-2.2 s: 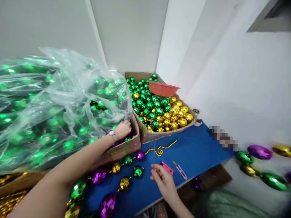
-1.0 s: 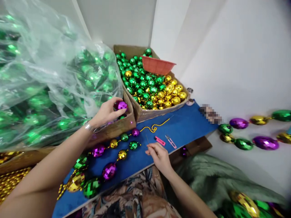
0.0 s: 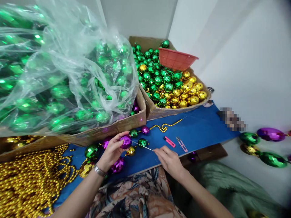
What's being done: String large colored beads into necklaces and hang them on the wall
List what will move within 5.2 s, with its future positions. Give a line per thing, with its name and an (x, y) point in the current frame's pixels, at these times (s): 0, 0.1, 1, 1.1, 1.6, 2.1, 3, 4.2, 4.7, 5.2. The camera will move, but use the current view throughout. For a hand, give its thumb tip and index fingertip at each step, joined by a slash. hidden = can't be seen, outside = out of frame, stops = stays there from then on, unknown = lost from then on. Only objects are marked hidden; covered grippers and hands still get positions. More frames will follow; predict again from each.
large purple faceted bead: (126, 142) (126, 142) (139, 149) (143, 151) (141, 151) (141, 154) (139, 157) hidden (147, 155) hidden
multicolored bead necklace with gold chain: (116, 154) (116, 154) (116, 154) (116, 154) (116, 154) (116, 154) (116, 154) (114, 153) (111, 155) (109, 156)
long metal threading needle: (143, 147) (143, 146) (132, 146) (134, 146) (133, 146) (131, 148) (130, 153) hidden (154, 150) (161, 149)
left hand: (124, 140)/(128, 132) (125, 141)/(127, 133) (132, 155)/(133, 142) (116, 149)/(118, 147) (75, 151)/(78, 148) (91, 150)/(92, 151) (121, 150)/(121, 147) (145, 155)/(147, 153) (151, 157)/(153, 146) (155, 157)/(156, 159)
right hand: (159, 154)/(153, 151) (161, 154)/(155, 151) (151, 155)/(146, 154) (151, 155)/(147, 154) (150, 155)/(146, 154) (149, 158)/(145, 158) (149, 160)/(146, 161) (149, 155)/(144, 154) (155, 153)/(151, 152) (169, 139)/(168, 139)

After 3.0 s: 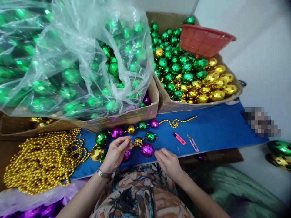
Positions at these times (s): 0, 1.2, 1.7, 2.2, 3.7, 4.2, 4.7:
large purple faceted bead: (147, 150) hidden (156, 151) hidden hidden (147, 154) (149, 155)
multicolored bead necklace with gold chain: (125, 139) (121, 144) (118, 147) (116, 147) (113, 145) (122, 142) (127, 142)
long metal threading needle: (138, 145) hidden (165, 146) (174, 146) hidden (199, 134) (199, 134)
left hand: (129, 141)/(130, 138) (154, 149)/(157, 148) (161, 153)/(164, 141) (165, 154)/(166, 155) (148, 147)/(150, 151) (156, 141)/(157, 144) (154, 140)/(153, 141)
right hand: (157, 155)/(154, 155) (157, 150)/(153, 148) (166, 150)/(161, 148) (183, 137)/(182, 137) (166, 143)/(165, 144) (161, 138)/(159, 138) (200, 118)/(196, 116)

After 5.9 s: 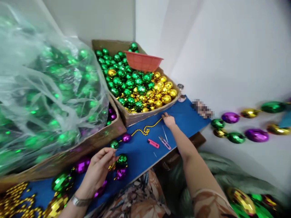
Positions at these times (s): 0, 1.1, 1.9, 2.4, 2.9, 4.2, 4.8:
large purple faceted bead: (121, 174) (111, 189) (72, 214) hidden hidden (111, 174) (107, 166)
multicolored bead necklace with gold chain: (91, 170) (71, 193) outside hidden hidden (86, 201) (89, 190)
left hand: (114, 152)/(113, 152) (115, 162)/(117, 163) (114, 148)/(114, 152) (84, 140)/(77, 154) (115, 165)/(114, 168) (116, 159)/(116, 164) (96, 154)/(98, 155)
right hand: (160, 119)/(161, 117) (111, 158)/(106, 154) (88, 124)/(95, 138) unknown

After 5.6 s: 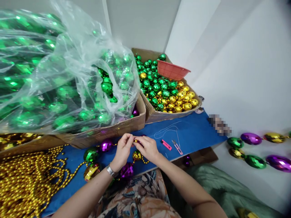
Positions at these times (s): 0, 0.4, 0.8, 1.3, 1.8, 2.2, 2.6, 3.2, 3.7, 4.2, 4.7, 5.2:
large purple faceted bead: hidden hidden (125, 153) (119, 163) (112, 168) (114, 152) (121, 156) (122, 160) (125, 159) (127, 158) hidden hidden
multicolored bead necklace with gold chain: (116, 160) (115, 159) (114, 160) (111, 162) (109, 164) (104, 171) (110, 170) (115, 171) (114, 164) (116, 165) (116, 172) (116, 175)
left hand: (134, 136)/(134, 139) (133, 138)/(133, 142) (126, 158)/(126, 161) (122, 176)/(122, 179) (114, 176)/(116, 179) (114, 149)/(116, 152) (127, 141)/(127, 146) (134, 149)/(132, 152) (130, 149)/(133, 152) (134, 149)/(134, 150) (133, 150)/(140, 140) (129, 142)/(136, 134)
right hand: (135, 143)/(134, 139) (135, 142)/(136, 144) (141, 130)/(142, 132) (106, 147)/(110, 146) (89, 150)/(87, 144) (125, 136)/(118, 130) (124, 144)/(114, 138) (111, 134)/(113, 130) (122, 162)/(119, 156) (138, 155)/(138, 155) (137, 143)/(131, 146) (141, 142)/(140, 145)

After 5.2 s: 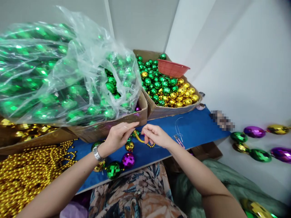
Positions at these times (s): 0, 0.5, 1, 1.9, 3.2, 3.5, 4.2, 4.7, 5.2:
large purple faceted bead: hidden hidden (126, 141) hidden (128, 135) (129, 132) (129, 116) (113, 144) (110, 137)
multicolored bead necklace with gold chain: (122, 157) (122, 157) (121, 158) (121, 159) (119, 154) (120, 155) (114, 164) (106, 199) (102, 192)
left hand: (133, 131)/(139, 124) (135, 131)/(142, 124) (136, 130)/(138, 124) (132, 132)/(136, 128) (124, 123)/(123, 126) (126, 118)/(125, 121) (131, 82)/(126, 92) (111, 110)/(110, 113) (99, 118)/(103, 123)
right hand: (144, 130)/(143, 134) (137, 132)/(133, 135) (139, 138)/(138, 140) (138, 132)/(138, 136) (156, 111)/(158, 118) (155, 112)/(153, 115) (143, 105)/(148, 108) (124, 135)/(135, 131) (130, 125)/(140, 126)

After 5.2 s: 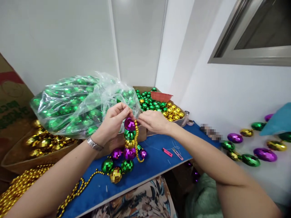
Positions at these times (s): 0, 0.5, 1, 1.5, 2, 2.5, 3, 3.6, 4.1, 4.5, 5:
large purple faceted bead: (130, 124) (128, 107) (119, 115) (132, 133) (134, 134) (136, 137) (135, 148) (137, 144) (138, 150) (137, 157) (138, 150)
multicolored bead necklace with gold chain: (126, 151) (126, 145) (124, 152) (128, 162) (132, 161) (132, 162) (133, 164) (134, 163) (135, 164) (136, 168) (137, 167)
left hand: (133, 109)/(131, 114) (126, 80)/(124, 88) (116, 94)/(110, 101) (131, 122)/(129, 127) (128, 129)/(126, 133) (132, 135)/(129, 138) (141, 141)/(138, 145) (137, 141)/(135, 146) (142, 153)/(139, 158) (138, 152)/(135, 157) (135, 150)/(134, 150)
right hand: (138, 121)/(143, 124) (138, 99)/(145, 104) (132, 110)/(138, 111) (134, 137)/(142, 131) (141, 139)/(139, 138) (141, 143)/(141, 142) (141, 144)/(139, 143) (146, 155)/(143, 150) (140, 148)/(141, 151) (143, 149)/(144, 153) (140, 144)/(139, 147)

